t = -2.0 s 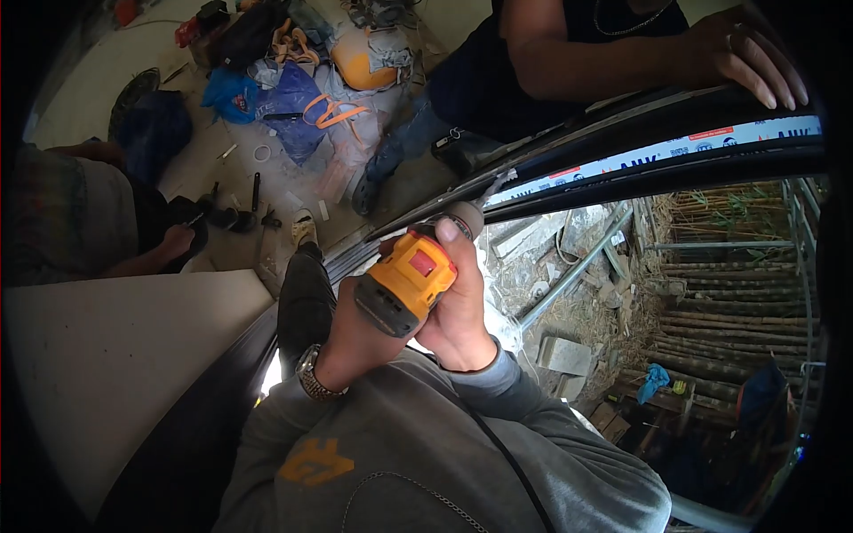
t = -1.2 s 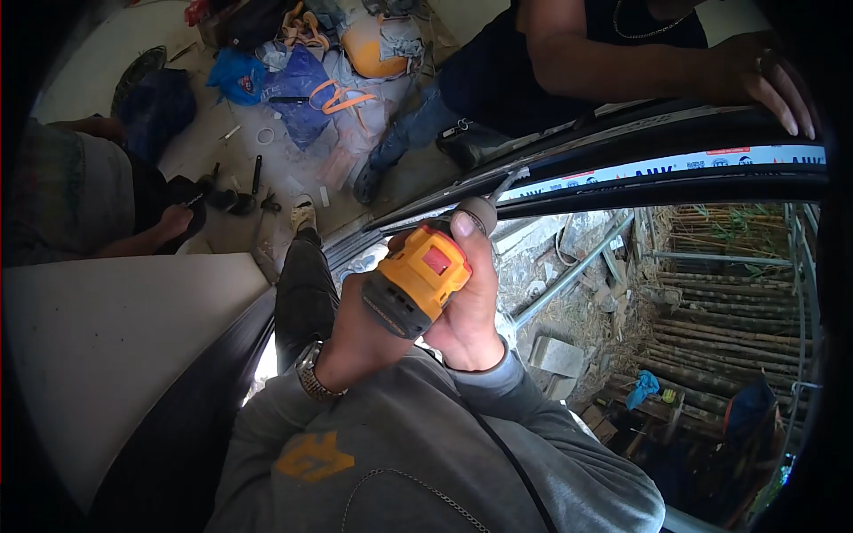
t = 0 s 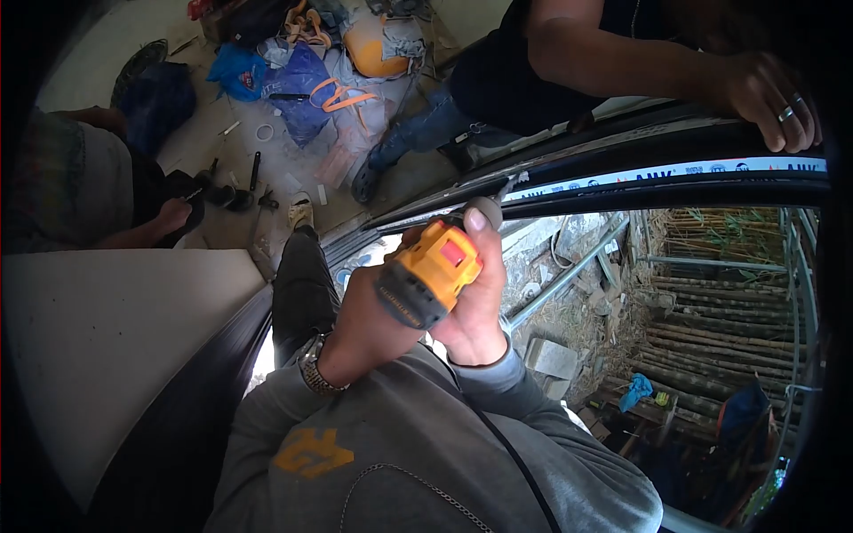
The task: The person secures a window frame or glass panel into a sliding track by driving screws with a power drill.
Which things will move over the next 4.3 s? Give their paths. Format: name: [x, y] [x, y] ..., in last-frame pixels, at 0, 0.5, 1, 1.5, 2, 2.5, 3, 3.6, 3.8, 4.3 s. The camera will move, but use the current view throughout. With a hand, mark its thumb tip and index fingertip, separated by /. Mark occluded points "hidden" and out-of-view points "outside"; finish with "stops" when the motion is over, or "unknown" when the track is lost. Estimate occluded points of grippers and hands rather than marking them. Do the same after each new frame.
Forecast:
right hand: [480, 216]/[419, 229] [477, 213]/[415, 227] [485, 214]/[421, 230] [492, 210]/[428, 226] [491, 215]/[426, 230] [488, 209]/[422, 222] [487, 206]/[429, 226] [495, 205]/[432, 224] stops

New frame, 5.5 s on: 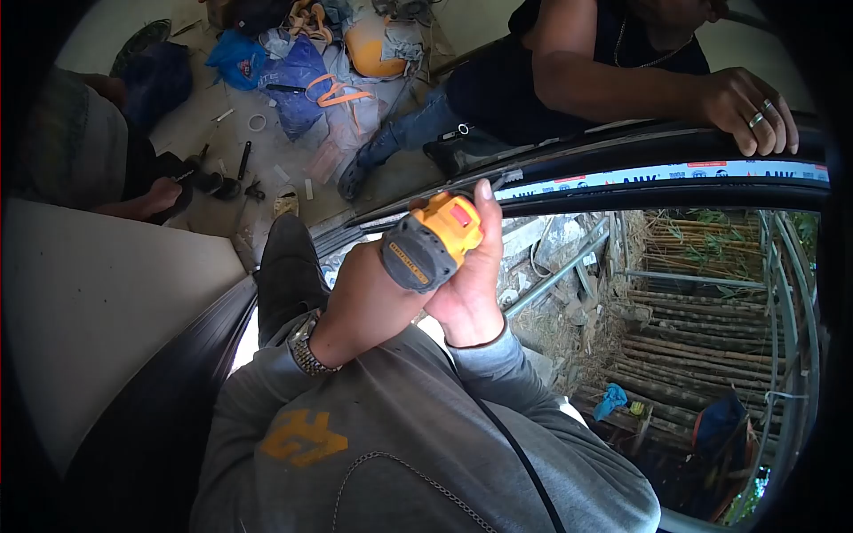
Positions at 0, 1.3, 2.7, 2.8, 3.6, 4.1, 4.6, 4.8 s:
yellow and black cordless drill: [437, 236] [452, 247] [447, 249] [451, 249] [438, 250] [424, 249] stops
left hand: [442, 280]/[426, 268] [447, 285]/[433, 268] [442, 280]/[430, 260] [445, 286]/[434, 264] [427, 284]/[421, 259] [421, 285]/[415, 262] stops
right hand: [497, 188]/[436, 197] [513, 193]/[450, 204] [502, 191]/[437, 202] [509, 196]/[440, 207] [494, 196]/[425, 204] [479, 204]/[409, 211] [473, 207]/[405, 211] [473, 211]/[410, 215]

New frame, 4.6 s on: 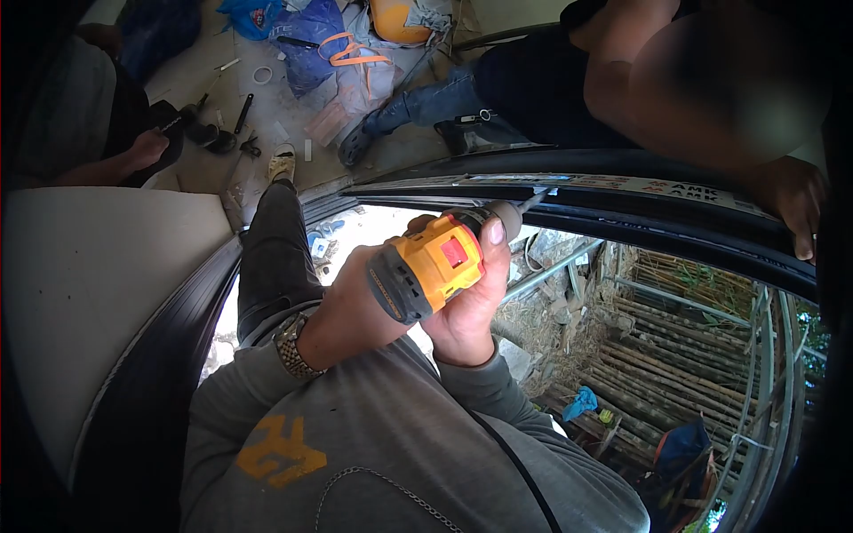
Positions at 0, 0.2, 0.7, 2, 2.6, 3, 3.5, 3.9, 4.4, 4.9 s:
yellow and black cordless drill: [436, 264] [436, 264] [436, 246] [426, 252] [433, 245] [425, 237] [423, 236] [422, 239] [421, 238] [433, 248]
left hand: [431, 300]/[427, 273] [429, 302]/[430, 270] [430, 283]/[427, 253] [432, 287]/[430, 265] [428, 283]/[435, 253] [434, 272]/[432, 243] [424, 272]/[431, 242] [425, 274]/[422, 251] [419, 278]/[424, 250] [419, 280]/[414, 256]
right hand: [510, 227]/[428, 217] [509, 230]/[433, 221] [502, 219]/[435, 217] [490, 211]/[422, 210] [505, 206]/[437, 201] [493, 203]/[424, 196] [491, 207]/[423, 197] [489, 210]/[422, 195] [487, 210]/[419, 198] [502, 215]/[429, 200]

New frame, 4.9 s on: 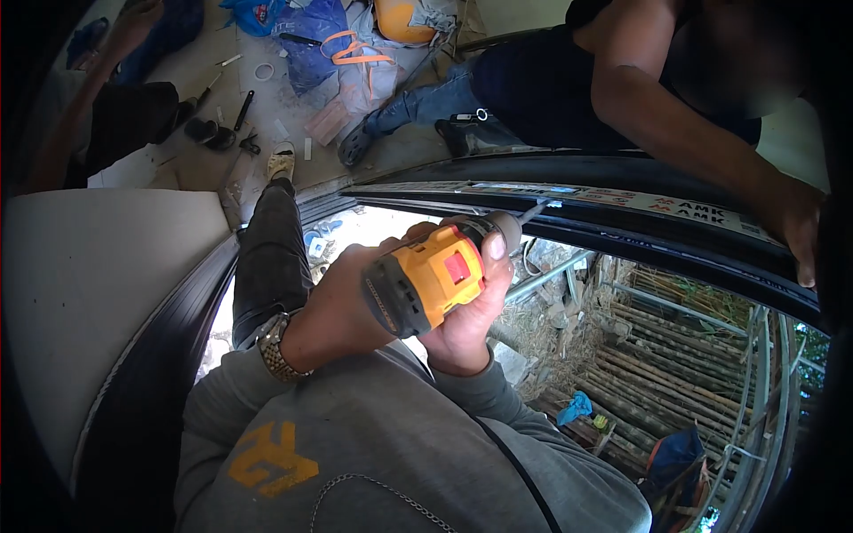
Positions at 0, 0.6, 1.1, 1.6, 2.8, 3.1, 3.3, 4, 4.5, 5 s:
yellow and black cordless drill: [435, 273] [440, 278] [441, 273] [446, 276] [440, 271] [425, 258] [434, 271] [433, 269] [438, 277] [442, 277]
left hand: [418, 304]/[414, 278] [428, 309]/[420, 272] [422, 308]/[419, 269] [429, 311]/[419, 275] [424, 307]/[409, 275] [416, 294]/[409, 269] [419, 308]/[411, 276] [424, 300]/[419, 283] [430, 310]/[433, 281] [437, 308]/[437, 284]
right hand: [509, 242]/[432, 223] [523, 248]/[440, 226] [521, 244]/[444, 221] [529, 247]/[444, 228] [527, 241]/[439, 220] [499, 227]/[416, 213] [517, 235]/[422, 218] [509, 228]/[421, 218] [515, 234]/[426, 226] [525, 233]/[433, 226]

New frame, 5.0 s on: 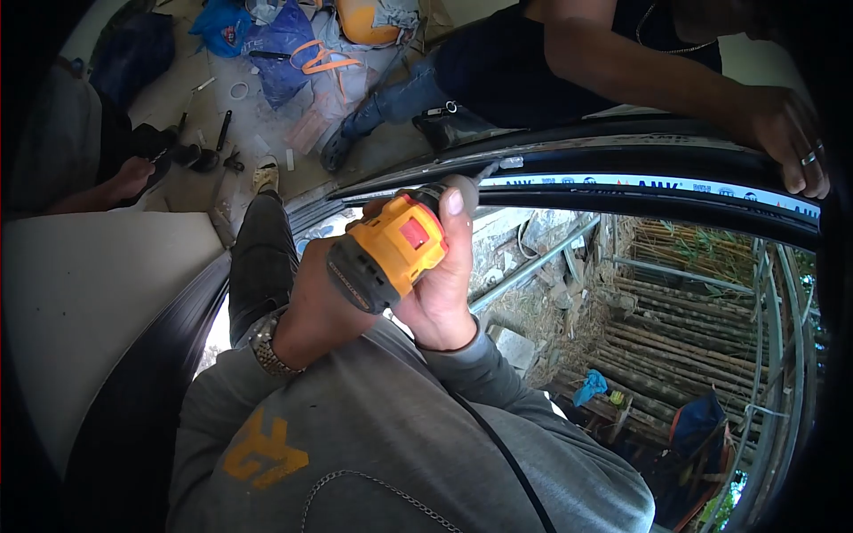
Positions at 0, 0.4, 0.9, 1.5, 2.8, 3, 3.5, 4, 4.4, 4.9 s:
yellow and black cordless drill: [396, 247] [408, 258] [418, 256] [405, 241] [401, 236] [394, 231] [378, 222] [402, 259] [398, 251] [379, 240]
left hand: [399, 280]/[396, 256] [403, 291]/[399, 262] [402, 289]/[397, 261] [387, 274]/[390, 248] [387, 273]/[382, 249] [387, 270]/[384, 245] [381, 271]/[382, 230] [400, 294]/[395, 265] [394, 288]/[391, 260] [373, 282]/[373, 252]
right hand: [469, 189]/[381, 198] [482, 208]/[394, 200] [498, 213]/[406, 205] [483, 195]/[396, 183] [487, 200]/[407, 183] [475, 187]/[399, 177] [449, 173]/[374, 171] [479, 204]/[384, 206] [475, 205]/[388, 205] [459, 192]/[370, 183]

